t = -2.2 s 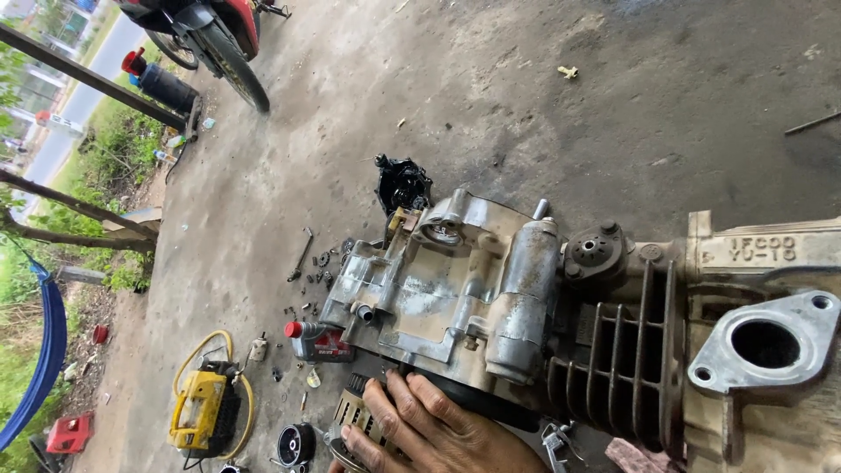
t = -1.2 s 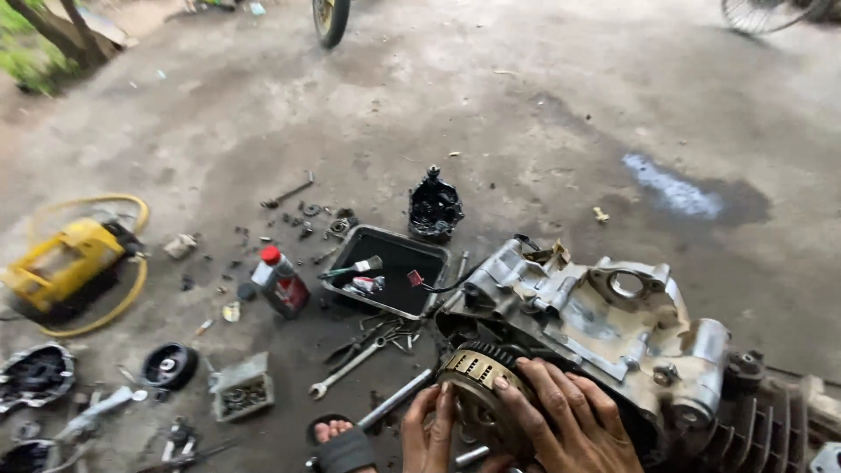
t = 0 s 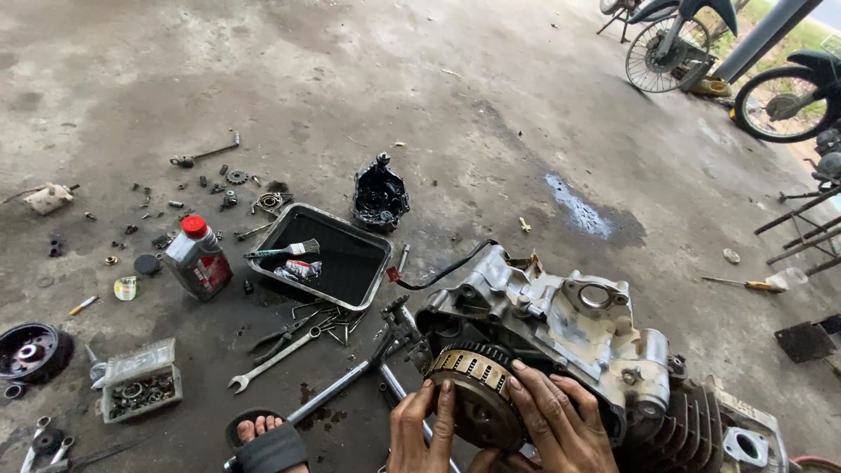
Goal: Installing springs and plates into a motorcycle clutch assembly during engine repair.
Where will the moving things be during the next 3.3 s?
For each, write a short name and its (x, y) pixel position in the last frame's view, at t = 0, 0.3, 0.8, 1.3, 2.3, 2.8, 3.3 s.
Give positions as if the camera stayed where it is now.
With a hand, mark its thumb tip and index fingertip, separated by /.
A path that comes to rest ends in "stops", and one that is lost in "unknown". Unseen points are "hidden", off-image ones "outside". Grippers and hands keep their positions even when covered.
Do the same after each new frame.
round clutch assembly: (476, 394) (474, 395) (483, 405) (487, 398) (480, 405) (491, 416) hidden
left hand: (497, 440)/(455, 384) (496, 443)/(458, 386) (498, 452)/(455, 394) (497, 454)/(459, 394) outside/(435, 403) unknown
right hand: (494, 444)/(508, 384) (494, 458)/(508, 381) outside/(545, 390) (626, 425)/(668, 364) (610, 420)/(667, 364) outside/(365, 472) (335, 345)/(342, 346)

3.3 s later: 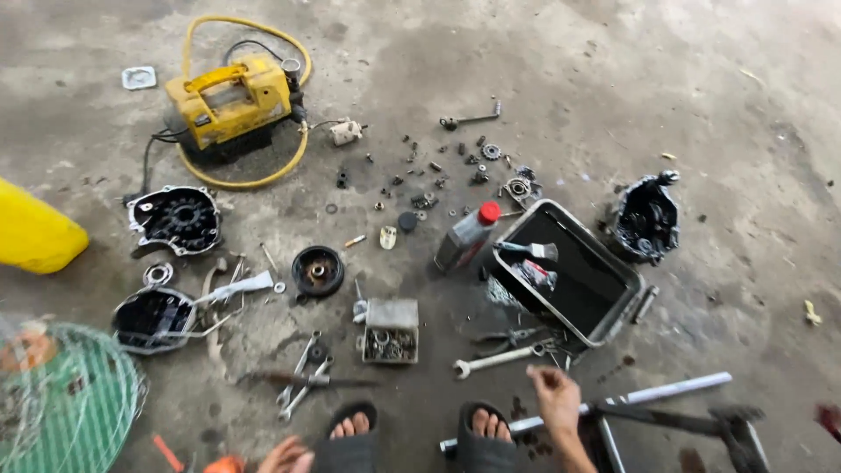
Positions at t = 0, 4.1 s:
right hand: (534, 369)/(538, 373) (461, 228)/(464, 221)

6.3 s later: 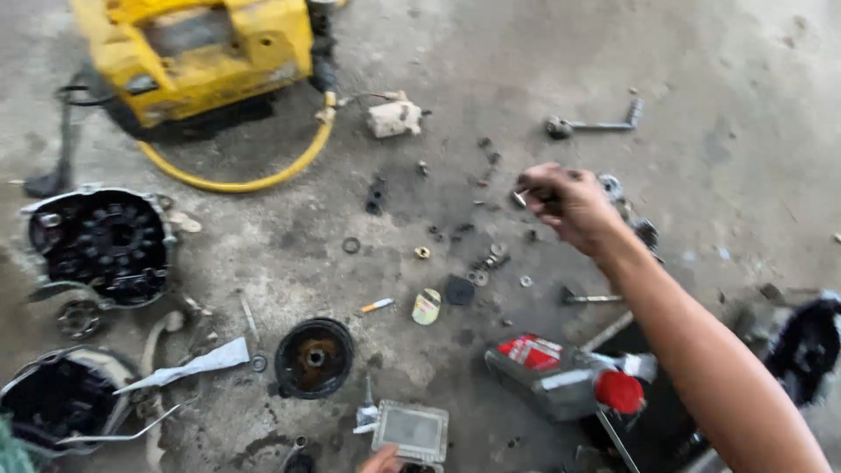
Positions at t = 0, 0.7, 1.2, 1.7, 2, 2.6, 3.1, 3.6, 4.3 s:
grey oil bottle with red cap: (559, 377) (634, 415) (683, 444) (663, 453) (673, 460) (618, 448) (619, 448) (636, 472) (597, 453)
bunch of dark clutch springs: (543, 196) (669, 451) (685, 464) (679, 458) (683, 444) (675, 461) outside (670, 454) outside
left hand: (405, 436)/(413, 454) (629, 440)/(685, 423) outside/(746, 470) outside outside outside outside outside outside/(661, 450)
right hand: (540, 177)/(529, 184) (696, 447)/(675, 419) (733, 458)/(688, 437) (719, 441)/(685, 433) (704, 435)/(672, 420) (687, 440)/(655, 428) (686, 451)/(665, 440) (691, 434)/(670, 424) outside/(754, 472)

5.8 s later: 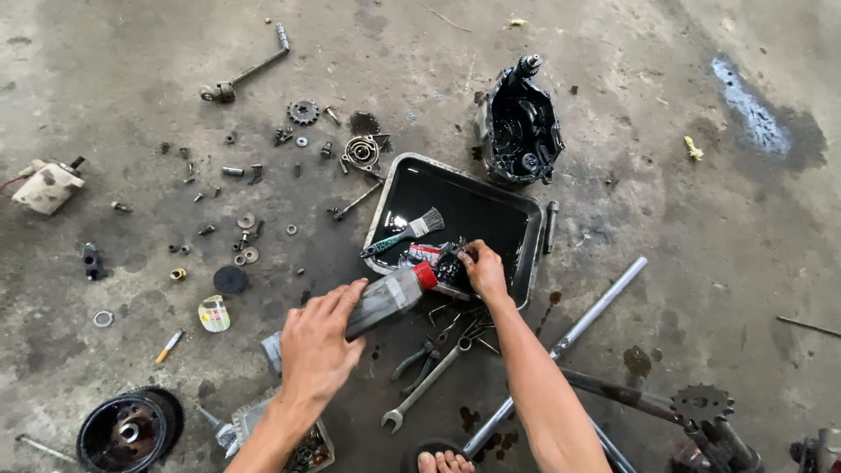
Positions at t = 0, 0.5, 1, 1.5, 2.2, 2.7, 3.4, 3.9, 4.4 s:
grey oil bottle with red cap: (352, 317) (341, 301) (333, 318) (327, 311) (298, 336) stops
bunch of dark clutch springs: (465, 254) (444, 273) (448, 279) (436, 276) hidden hidden hidden hidden (649, 435)
metal air blow gun on coiled hose: hidden hidden hidden hidden hidden (522, 464) (523, 398) (619, 460) (616, 435)
left hand: (353, 338)/(360, 278) (375, 313)/(397, 274) (372, 332)/(393, 291) (365, 318)/(379, 281) (292, 388)/(235, 362) outside (580, 455)/(575, 446) outside outside
right hand: (464, 255)/(470, 250) (459, 257)/(438, 250) (459, 251)/(442, 259) (442, 245)/(418, 252) (449, 379)/(447, 394) outside (643, 445)/(624, 469) (639, 393)/(637, 386) (648, 414)/(645, 403)

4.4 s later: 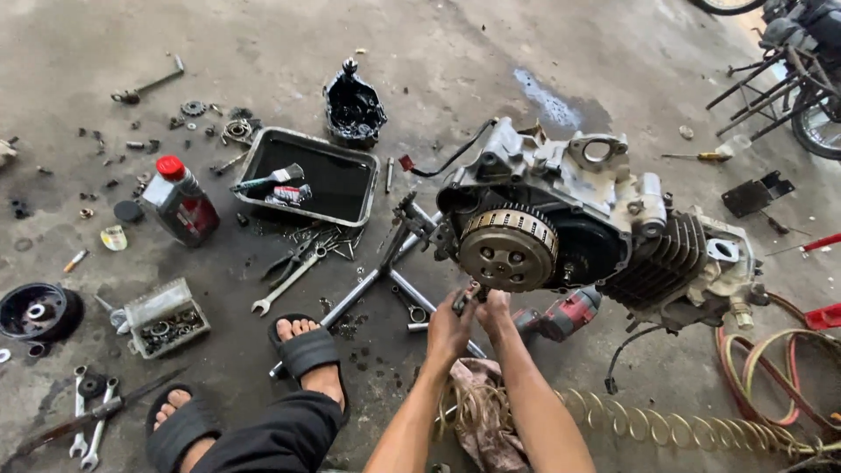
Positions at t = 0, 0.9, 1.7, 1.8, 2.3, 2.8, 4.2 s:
bunch of dark clutch springs: (482, 294) (485, 292) (493, 299) (492, 298) (490, 301) (488, 304) (488, 344)
metal air blow gun on coiled hose: (461, 301) (460, 305) (451, 304) (454, 305) (452, 308) (459, 304) (375, 367)
left hand: (475, 303)/(463, 292) (469, 307)/(463, 299) (466, 305)/(465, 306) (470, 308)/(468, 308) (466, 310)/(464, 311) (476, 304)/(469, 309) (474, 330)/(472, 317)
right hand: (478, 278)/(477, 272) (484, 286)/(484, 277) (500, 276)/(497, 272) (496, 280)/(487, 277) (503, 280)/(499, 276) (496, 287)/(488, 280) (494, 323)/(482, 317)

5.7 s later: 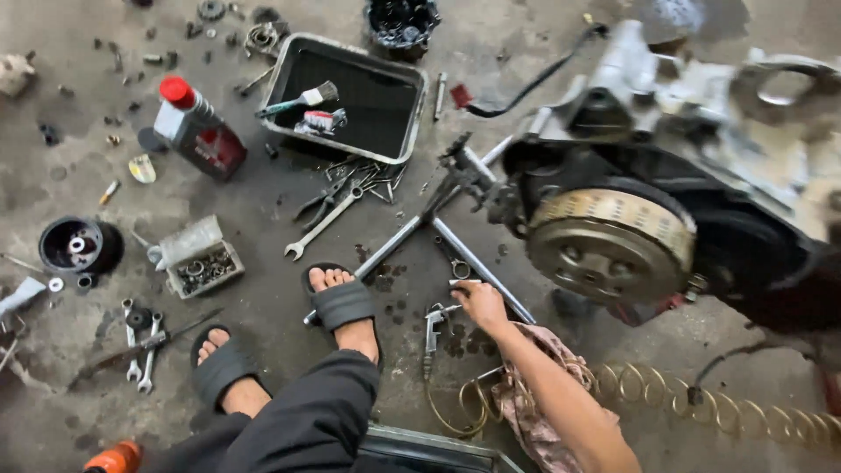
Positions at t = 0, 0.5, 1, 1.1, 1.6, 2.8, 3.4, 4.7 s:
bunch of dark clutch springs: hidden hidden (429, 349) (485, 379) (606, 359) (537, 367) (560, 362) (581, 387)
right hand: (456, 296)/(456, 289) (416, 313)/(410, 299) (403, 361)/(397, 330) (455, 393)/(441, 354) (596, 358)/(571, 323) (563, 341)/(517, 320) (591, 342)/(542, 316) (648, 343)/(548, 305)

